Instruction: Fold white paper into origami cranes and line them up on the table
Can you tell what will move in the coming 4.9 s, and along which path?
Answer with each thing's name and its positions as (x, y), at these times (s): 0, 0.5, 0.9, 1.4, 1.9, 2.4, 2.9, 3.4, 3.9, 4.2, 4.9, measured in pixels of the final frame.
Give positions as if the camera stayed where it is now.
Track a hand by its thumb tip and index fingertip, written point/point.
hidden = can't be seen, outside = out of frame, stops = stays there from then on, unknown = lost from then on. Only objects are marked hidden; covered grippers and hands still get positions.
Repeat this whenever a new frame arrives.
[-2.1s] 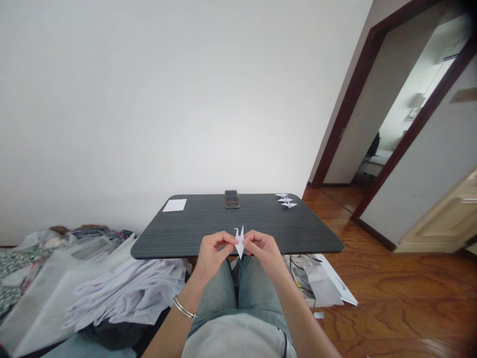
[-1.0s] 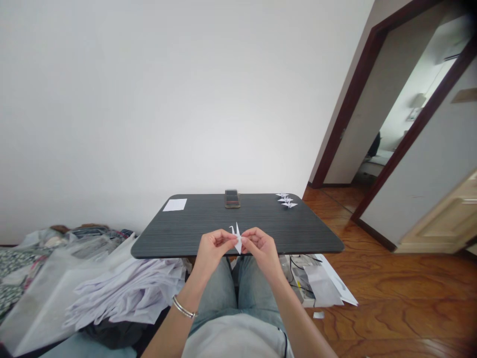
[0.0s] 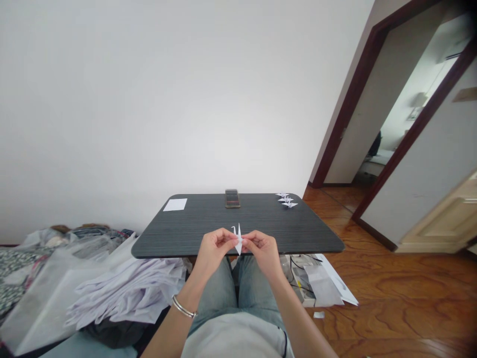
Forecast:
left hand: (241, 241)/(237, 241) (239, 240)/(236, 240) (239, 239)/(237, 242) (237, 238)/(235, 232) (236, 239)/(238, 239) (239, 240)/(239, 243) (241, 241)/(238, 242) (240, 241)/(237, 240) (240, 238)/(237, 241) (241, 239)/(237, 242) (241, 240)/(245, 234)

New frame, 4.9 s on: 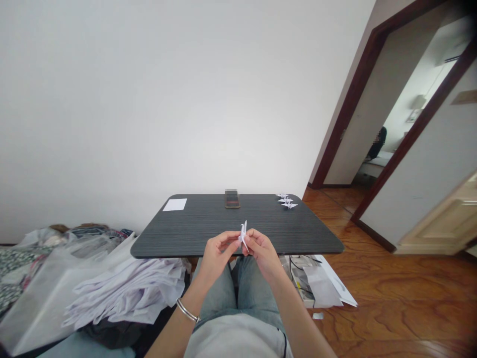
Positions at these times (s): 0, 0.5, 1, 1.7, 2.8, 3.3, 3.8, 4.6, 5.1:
left hand: (240, 241)/(244, 235) (239, 243)/(243, 235) (233, 240)/(237, 240) (238, 240)/(235, 245) (233, 236)/(229, 246) (232, 236)/(227, 247) (231, 235)/(227, 246) (231, 234)/(233, 236) (229, 235)/(232, 239)
right hand: (245, 236)/(245, 242) (246, 236)/(248, 237) (246, 241)/(247, 232) (248, 237)/(250, 247) (252, 235)/(256, 249) (256, 236)/(259, 251) (256, 237)/(260, 251) (254, 228)/(253, 244) (255, 235)/(251, 240)

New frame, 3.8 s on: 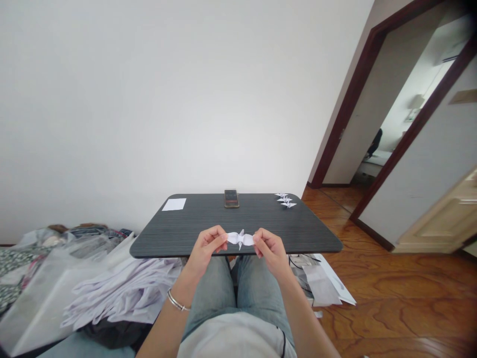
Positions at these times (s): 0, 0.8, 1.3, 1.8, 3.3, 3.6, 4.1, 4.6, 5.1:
white origami crane: (241, 239) (239, 235) (239, 235) (241, 235) (289, 224) (295, 216) (292, 207) stops
left hand: (230, 234)/(225, 245) (229, 233)/(232, 235) (228, 235)/(230, 238) (228, 236)/(229, 238) (211, 231)/(212, 228) stops
right hand: (254, 236)/(258, 250) (253, 227)/(252, 243) (253, 234)/(250, 239) (253, 234)/(251, 238) (292, 224)/(292, 227) (299, 217)/(298, 219) (295, 209)/(294, 210) stops

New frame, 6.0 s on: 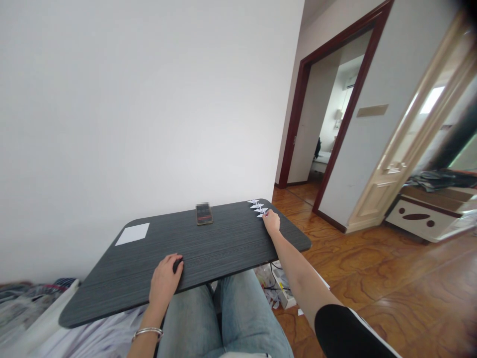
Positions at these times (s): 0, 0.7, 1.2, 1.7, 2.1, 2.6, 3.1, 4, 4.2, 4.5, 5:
white square paper sheet: (133, 234) (133, 234) (133, 234) (133, 234) (133, 234) (133, 234) (133, 234) (131, 237) (134, 239) (153, 244) (190, 252)
left hand: (180, 262)/(182, 258) (180, 262)/(182, 258) (180, 262)/(182, 259) (180, 261)/(179, 255) (181, 262)/(177, 252) (181, 265)/(178, 255) (180, 267)/(177, 257) (146, 244)/(135, 241) (147, 248)/(140, 244) (158, 263)/(152, 255) (185, 258)/(182, 245)
right hand: (265, 215)/(267, 214) (266, 214)/(267, 215) (267, 212)/(269, 212) (253, 235)/(249, 230) (232, 250)/(233, 239) (233, 251)/(233, 241) stops

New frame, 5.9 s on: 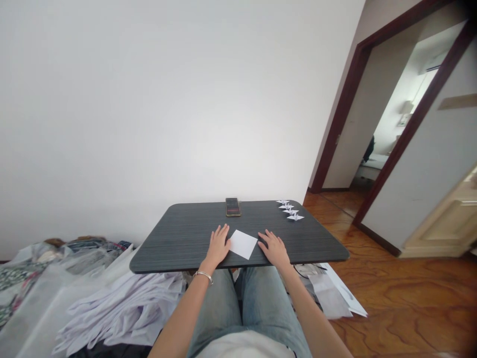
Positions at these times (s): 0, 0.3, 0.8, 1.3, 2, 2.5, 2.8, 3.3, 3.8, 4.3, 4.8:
left hand: (229, 239)/(231, 226) (235, 248)/(234, 237) (239, 264)/(239, 243) (237, 254)/(240, 245) (227, 244)/(232, 242) (231, 247)/(231, 238) (230, 243)/(230, 241) (230, 243)/(227, 246) (231, 243)/(223, 243) (237, 245)/(231, 233) (241, 246)/(230, 233)
right hand: (261, 243)/(260, 233) (259, 247)/(252, 242) (256, 262)/(252, 250) (260, 250)/(254, 249) (251, 251)/(249, 239) (249, 247)/(246, 241) (249, 247)/(248, 242) (251, 242)/(254, 248) (255, 243)/(257, 246) (257, 246)/(256, 239) (254, 246)/(256, 251)

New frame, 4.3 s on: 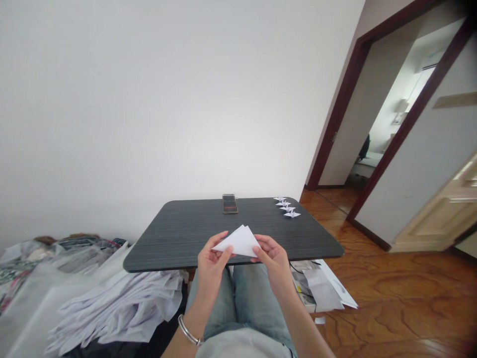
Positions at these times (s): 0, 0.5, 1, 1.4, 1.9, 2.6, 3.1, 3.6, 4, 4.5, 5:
white square paper sheet: (239, 242) (239, 243) (239, 247) (241, 249) (241, 248) (241, 251) (243, 255) stops
left hand: (232, 246)/(227, 233) (237, 247)/(225, 233) (237, 248)/(232, 248) (236, 249)/(231, 242) (234, 248)/(230, 240) (232, 242)/(231, 236) (241, 244)/(239, 252) (241, 247)/(237, 257) (244, 250)/(238, 260) (243, 251)/(241, 238) (243, 252)/(242, 245)
right hand: (253, 246)/(252, 239) (250, 247)/(252, 252) (251, 248)/(255, 254) (254, 250)/(257, 255) (255, 249)/(257, 253) (255, 251)/(261, 260) (257, 253)/(258, 257) (256, 248)/(255, 250) (260, 243)/(261, 251) (262, 241)/(262, 248) (262, 240)/(262, 246)

